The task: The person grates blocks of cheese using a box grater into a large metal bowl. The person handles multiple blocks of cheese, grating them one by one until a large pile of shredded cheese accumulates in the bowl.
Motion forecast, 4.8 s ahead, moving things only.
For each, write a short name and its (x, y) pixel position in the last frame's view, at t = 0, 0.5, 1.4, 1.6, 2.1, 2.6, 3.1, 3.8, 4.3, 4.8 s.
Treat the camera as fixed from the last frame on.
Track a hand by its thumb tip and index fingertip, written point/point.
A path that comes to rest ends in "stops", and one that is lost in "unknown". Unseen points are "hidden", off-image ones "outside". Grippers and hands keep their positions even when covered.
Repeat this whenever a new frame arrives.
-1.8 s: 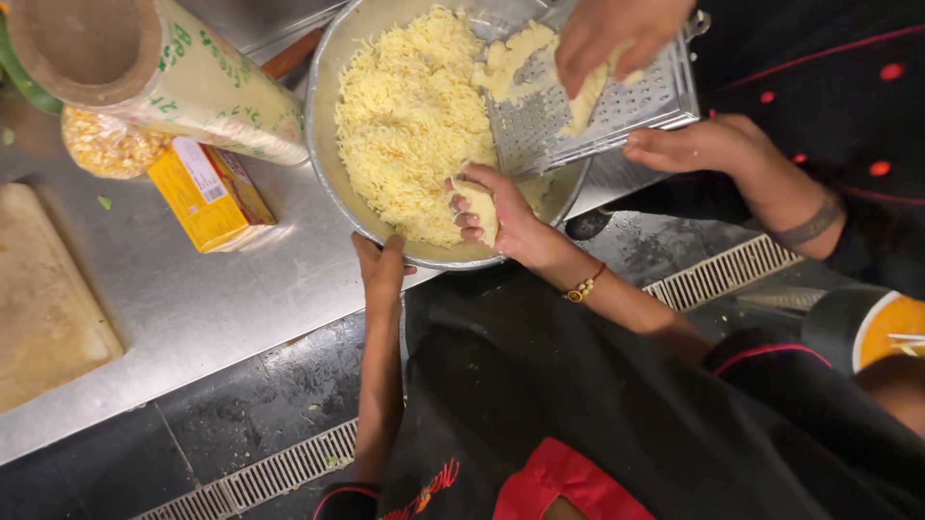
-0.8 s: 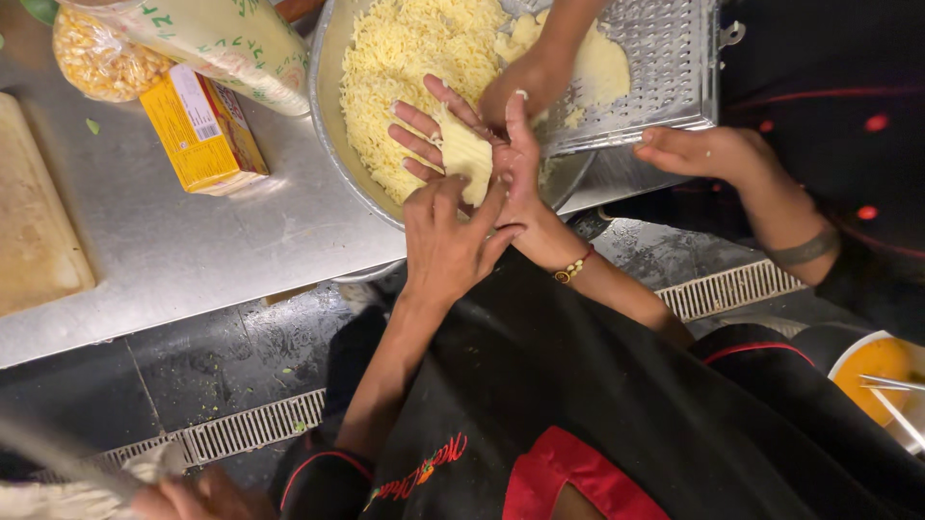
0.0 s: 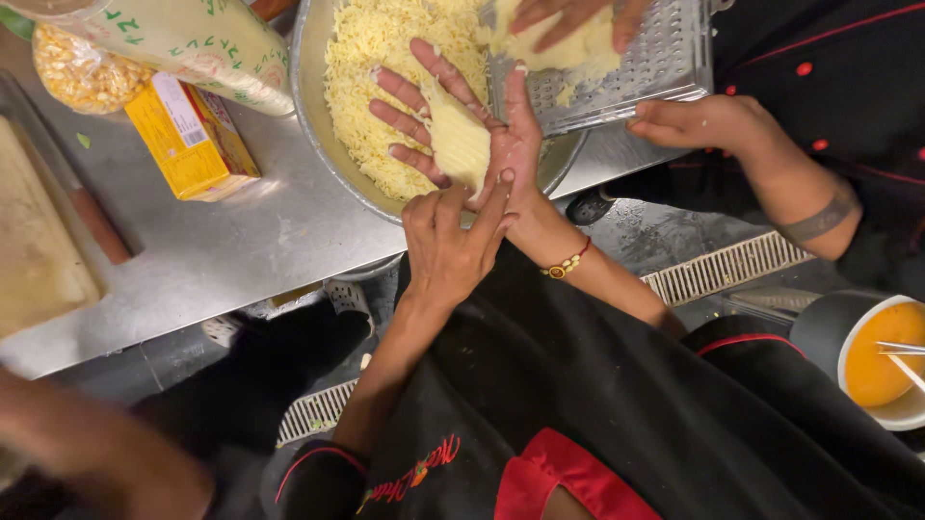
ridged slab of cheese: (460, 143) (452, 155) (451, 158) (449, 156) (450, 151) (447, 156) (444, 158) (449, 166) (441, 165) (441, 157)
left hand: (513, 216)/(505, 182) (507, 224)/(493, 189) (501, 220)/(495, 201) (499, 219)/(493, 182) (501, 218)/(492, 176) (495, 219)/(482, 186) (493, 218)/(477, 190) (496, 223)/(479, 197) (487, 220)/(469, 201) (484, 225)/(473, 215)
right hand: (525, 66)/(418, 47) (498, 92)/(412, 85) (475, 100)/(411, 97) (474, 102)/(411, 98) (471, 101)/(412, 97) (465, 105)/(409, 104) (456, 112)/(409, 114) (459, 124)/(416, 125) (445, 125)/(405, 128) (459, 104)/(404, 103)

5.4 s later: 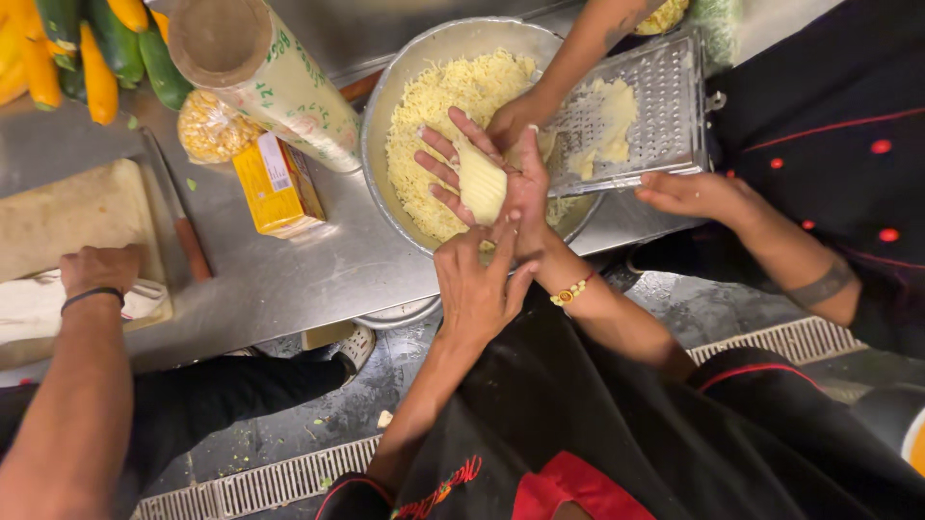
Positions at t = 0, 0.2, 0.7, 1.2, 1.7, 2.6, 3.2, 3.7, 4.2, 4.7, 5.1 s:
ridged slab of cheese: (481, 183) (494, 202) (516, 195) (551, 210) (557, 201) (540, 236) (479, 241) (462, 235) (503, 243) (541, 247) (553, 249)
left hand: (534, 264)/(511, 219) (514, 245)/(479, 197) (549, 260)/(527, 212) (576, 250)/(535, 202) (599, 260)/(578, 211) (502, 228)/(462, 195) (405, 189)/(418, 180) (378, 181)/(403, 182) (411, 173)/(417, 165) (497, 161)/(496, 113) (471, 121)/(465, 105)
right hand: (537, 123)/(451, 110) (550, 140)/(462, 126) (570, 140)/(489, 121) (605, 145)/(519, 132) (615, 137)/(527, 128) (571, 170)/(494, 176) (473, 198)/(433, 205) (451, 197)/(416, 208) (481, 213)/(459, 232) (515, 220)/(491, 239) (527, 225)/(501, 243)

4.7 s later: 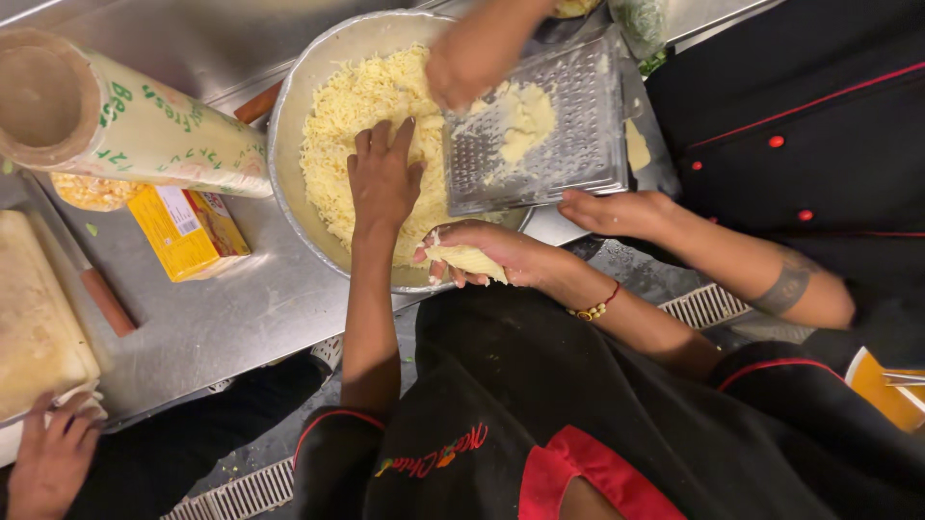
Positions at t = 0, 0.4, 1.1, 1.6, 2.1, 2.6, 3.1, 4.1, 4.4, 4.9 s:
ridged slab of cheese: (470, 261) (481, 264) (508, 301) (530, 329) (540, 310) (507, 286) (471, 287) stops
left hand: (420, 169)/(409, 119) (385, 129)/(375, 113) (451, 250)/(453, 226) (504, 198)/(515, 193) (466, 232)/(459, 217) (404, 237)/(396, 218) (405, 249)/(385, 220) (407, 244)/(391, 225) stops
right hand: (439, 239)/(419, 257) (449, 244)/(428, 262) (471, 283)/(445, 298) (495, 331)/(461, 336) (509, 288)/(478, 300) (485, 260)/(461, 269) (446, 265)/(429, 271) stops

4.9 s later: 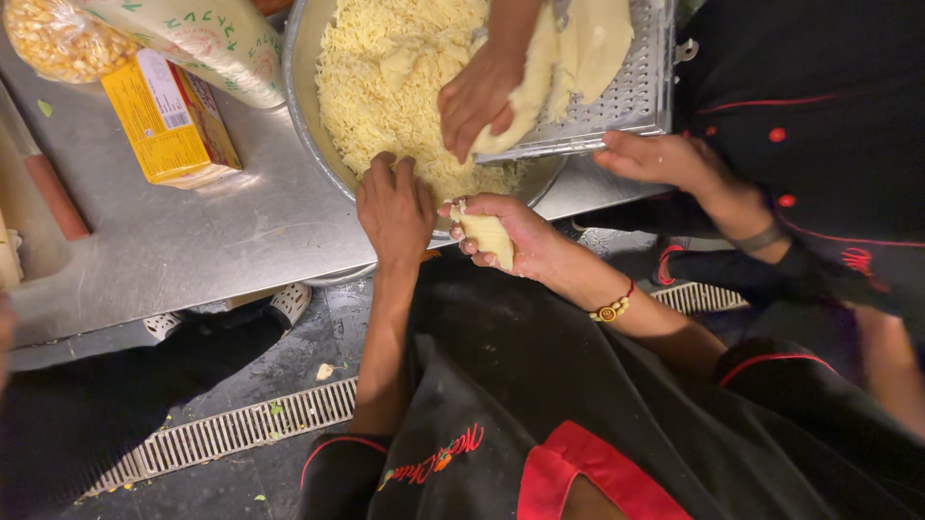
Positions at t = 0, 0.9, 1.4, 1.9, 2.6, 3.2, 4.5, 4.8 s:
ridged slab of cheese: (487, 235) (486, 231) (486, 232) (486, 231) (489, 231) (488, 232) (509, 222) (503, 218)
left hand: (421, 181)/(410, 159) (420, 185)/(410, 163) (416, 187)/(408, 167) (417, 182)/(409, 162) (416, 184)/(410, 167) (422, 180)/(415, 165) (349, 0)/(376, 27) (374, 49)/(375, 20)
right hand: (464, 206)/(447, 213) (464, 202)/(445, 209) (465, 204)/(445, 210) (467, 204)/(444, 210) (470, 205)/(448, 210) (470, 205)/(447, 211) (492, 192)/(471, 195) (485, 188)/(465, 191)

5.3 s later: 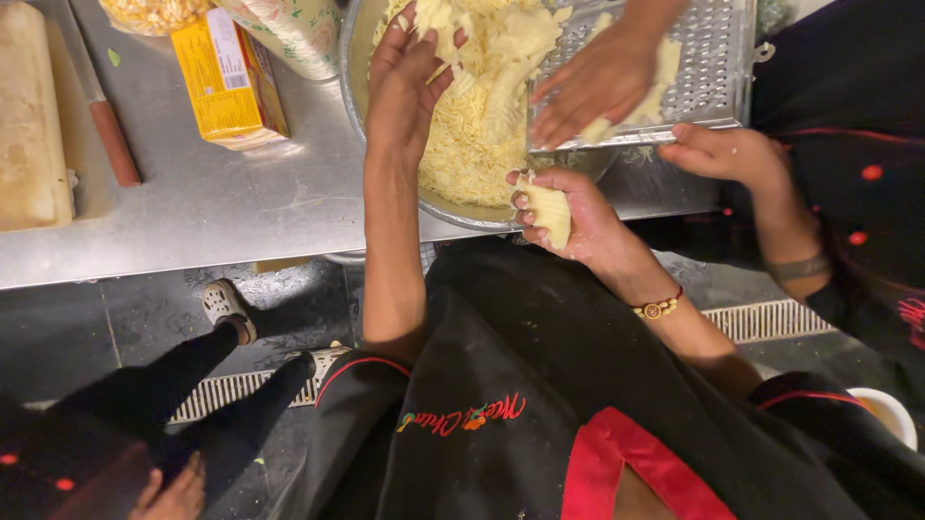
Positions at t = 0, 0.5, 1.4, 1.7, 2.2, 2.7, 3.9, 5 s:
ridged slab of cheese: (549, 211) (548, 210) (550, 177) (540, 164) (514, 140) (496, 158) (500, 117) (496, 132)
ragged lump of cheese: (438, 23) (431, 36) (436, 71) (438, 69) (446, 84) (434, 98) (449, 120) (465, 129)
left hand: (432, 39)/(426, 2) (403, 27)/(417, 20) (428, 73)/(418, 59) (435, 73)/(426, 59) (443, 78)/(441, 68) (434, 93)/(428, 82) (458, 116)/(445, 99) (486, 137)/(481, 113)
right hand: (536, 179)/(513, 179) (536, 178)/(513, 181) (549, 138)/(512, 138) (541, 113)/(523, 137) (591, 64)/(517, 102) (517, 116)/(487, 109) (495, 109)/(479, 75) (496, 125)/(480, 103)

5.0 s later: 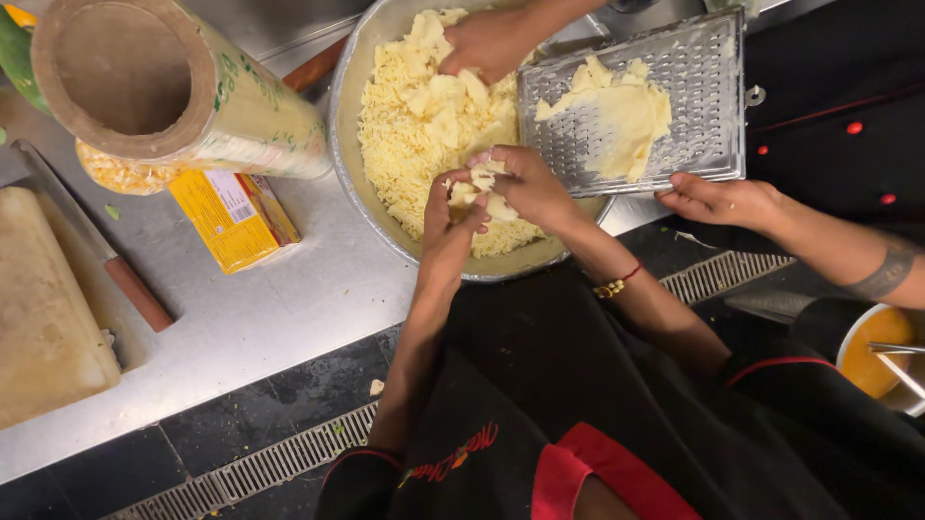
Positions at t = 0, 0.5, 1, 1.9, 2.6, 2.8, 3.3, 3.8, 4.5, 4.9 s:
ridged slab of cheese: (491, 188) (500, 169) (505, 143) (504, 155) (490, 164) (487, 171) hidden hidden hidden hidden
ragged lump of cheese: (462, 195) (446, 171) (438, 175) (423, 181) (430, 190) hidden hidden hidden hidden hidden
left hand: (485, 198)/(473, 176) (451, 161)/(462, 170) (442, 162)/(454, 164) (438, 171)/(437, 195) (429, 193)/(438, 169) (425, 171)/(428, 171) (427, 201)/(436, 163) (437, 125)/(421, 82) (453, 116)/(450, 100) (454, 170)/(454, 143)
right hand: (490, 182)/(470, 164) (497, 189)/(476, 145) (502, 146)/(490, 144) (485, 177)/(502, 143) (475, 172)/(496, 173) (477, 184)/(488, 165) (481, 177)/(475, 171) (512, 211)/(491, 191) (469, 190)/(475, 177) (439, 161)/(436, 142)

